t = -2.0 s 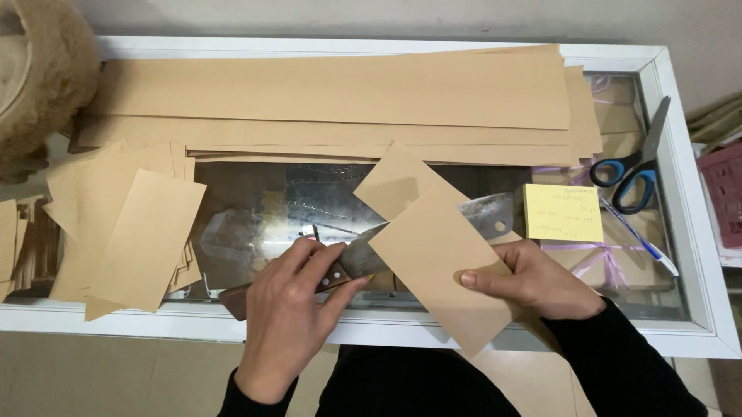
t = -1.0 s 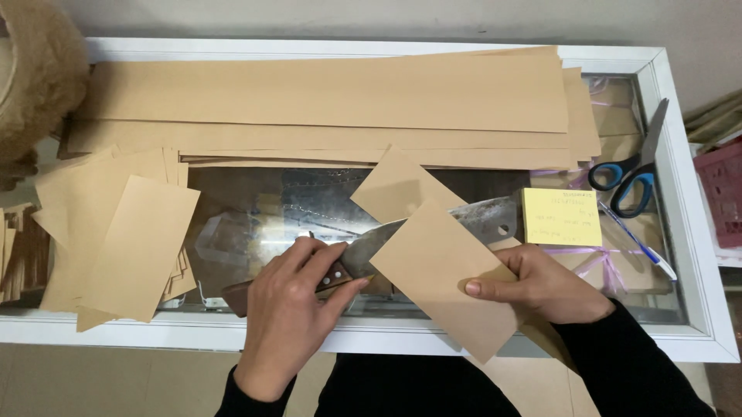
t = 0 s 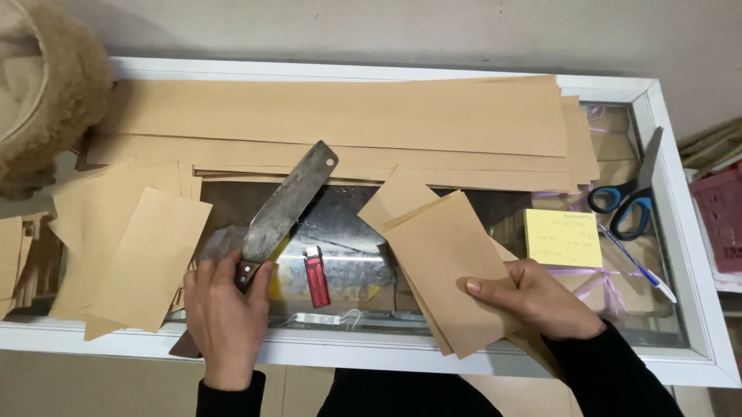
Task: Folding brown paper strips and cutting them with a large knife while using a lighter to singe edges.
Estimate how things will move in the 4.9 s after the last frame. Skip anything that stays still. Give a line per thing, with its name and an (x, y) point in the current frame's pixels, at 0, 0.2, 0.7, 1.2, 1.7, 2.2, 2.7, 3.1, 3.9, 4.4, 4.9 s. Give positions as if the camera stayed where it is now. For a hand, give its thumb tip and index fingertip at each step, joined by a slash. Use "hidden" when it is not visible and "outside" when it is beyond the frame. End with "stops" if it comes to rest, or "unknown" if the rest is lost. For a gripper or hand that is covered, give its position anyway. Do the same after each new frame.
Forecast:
small bunch of brown paper sheets: (452, 273) (433, 265) (340, 241) (126, 240) stops
brown paper strip: (397, 199) (397, 199) (397, 199) (397, 199) (473, 265) (475, 285) (436, 292) (360, 256) (431, 261) (434, 262) (437, 264)
left hand: (267, 266)/(237, 250) (271, 263)/(229, 235) (280, 288)/(234, 236) (91, 273)/(3, 253) (301, 284)/(293, 262) (356, 290)/(352, 262) (369, 266)/(373, 278) (260, 240)/(271, 251) (440, 311)/(450, 269) (465, 322)/(453, 270) (390, 276)/(391, 232)
right hand: (467, 286)/(455, 299) (449, 276)/(434, 283) (377, 269)/(360, 275) (409, 248)/(385, 252) (430, 261)/(467, 205) (451, 238)/(459, 228) (424, 241)/(422, 243) (483, 288)/(487, 295) (484, 262)/(470, 275) (475, 267)/(480, 285) (479, 273)/(493, 290)

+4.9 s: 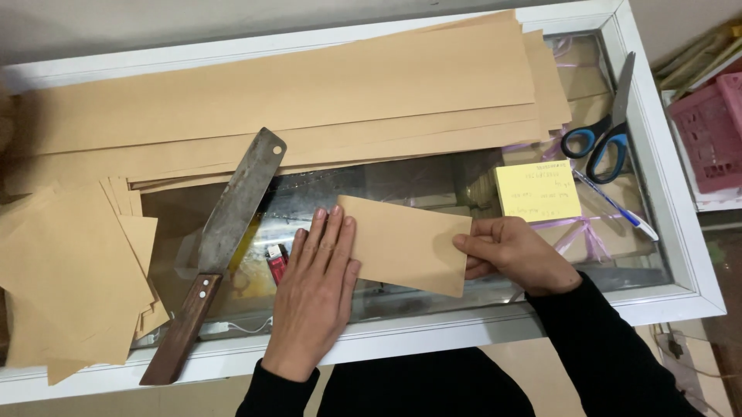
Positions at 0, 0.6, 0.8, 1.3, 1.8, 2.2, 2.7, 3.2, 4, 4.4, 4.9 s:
red lighter: (278, 264) (278, 264) (278, 264) (278, 264) (278, 264) (278, 264) (278, 264) (279, 263) (342, 229) (347, 194) (345, 216)
brown paper strip: (402, 246) (401, 245) (400, 245) (399, 245) (414, 249) (423, 253) (413, 244) (412, 243) (415, 246) stops
left hand: (356, 264)/(350, 217) (360, 263)/(353, 218) (361, 263)/(352, 219) (361, 263)/(353, 220) (377, 268)/(367, 226) (384, 275)/(376, 230) (366, 267)/(353, 217) (293, 276)/(261, 242) (341, 237)/(341, 225) (344, 202)/(342, 190) (341, 224)/(341, 206)
right hand: (455, 241)/(471, 256) (456, 239)/(468, 255) (456, 239)/(463, 255) (455, 239)/(475, 255) (471, 236)/(485, 253) (486, 226)/(510, 231) (383, 257)/(385, 230) (365, 281)/(367, 237) (355, 292)/(358, 238) (356, 291)/(362, 243) (358, 290)/(364, 242)

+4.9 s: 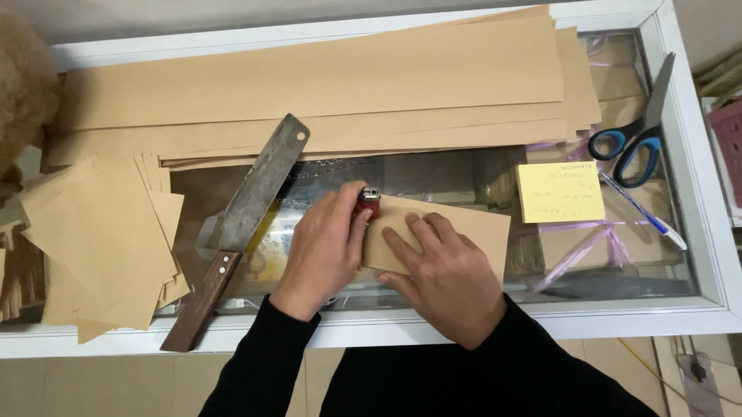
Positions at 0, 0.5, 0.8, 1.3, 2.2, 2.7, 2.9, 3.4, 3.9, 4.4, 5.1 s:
large wooden-handled knife: (238, 229) (238, 229) (238, 229) (238, 229) (238, 229) (238, 229) (260, 232) (312, 240) (316, 242) (340, 239) (365, 225)
red lighter: (369, 204) (359, 260) (337, 268) (331, 266) (332, 276) stops
brown paper strip: (437, 240) (440, 241) (434, 240) (438, 244) (425, 265) (454, 220) (466, 218) (501, 215) (508, 216) (475, 225) (454, 241)
left hand: (365, 212)/(365, 193) (357, 270)/(360, 251) (336, 279)/(330, 234) (329, 271)/(313, 233) (340, 247)/(347, 243) (245, 261)/(211, 229) (264, 264)/(227, 230) (315, 272)/(291, 236) (319, 267)/(293, 237) (344, 260)/(319, 227) (369, 248)/(344, 216)
right hand: (378, 278)/(386, 230) (387, 271)/(397, 231) (417, 258)/(426, 206) (452, 248)/(469, 217) (436, 277)/(441, 288) (460, 224)/(446, 232) (473, 221)/(458, 225) (508, 220)/(491, 221) (514, 222)/(496, 220) (477, 231)/(465, 235) (460, 250)/(455, 263)

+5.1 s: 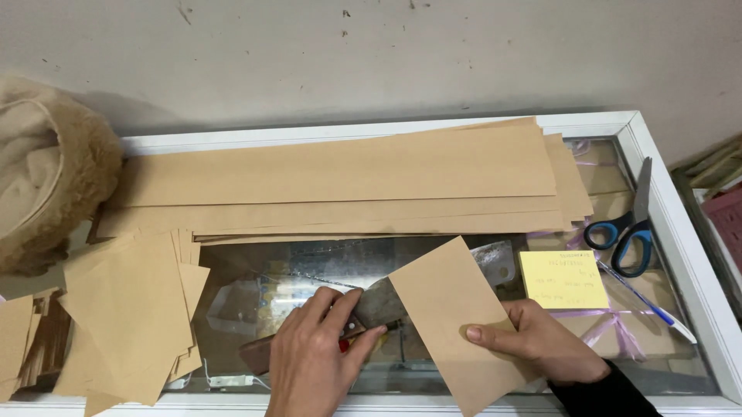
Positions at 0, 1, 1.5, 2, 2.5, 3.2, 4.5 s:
large wooden-handled knife: (377, 303) (378, 314) (342, 324) (382, 317) (346, 326) (377, 320) (346, 319)
brown paper strip: (461, 323) (463, 331) (489, 330) (469, 336) (491, 340) (480, 350) (494, 381)
left hand: (380, 327)/(358, 295) (381, 337)/(362, 300) (341, 348)/(321, 312) (388, 337)/(368, 302) (345, 350)/(329, 312) (376, 341)/(359, 305) (347, 344)/(328, 304)
right hand: (467, 333)/(464, 346) (472, 341)/(469, 353) (498, 341)/(493, 351) (479, 350)/(471, 355) (500, 353)/(497, 361) (491, 360)/(486, 364) (498, 387)/(514, 402)

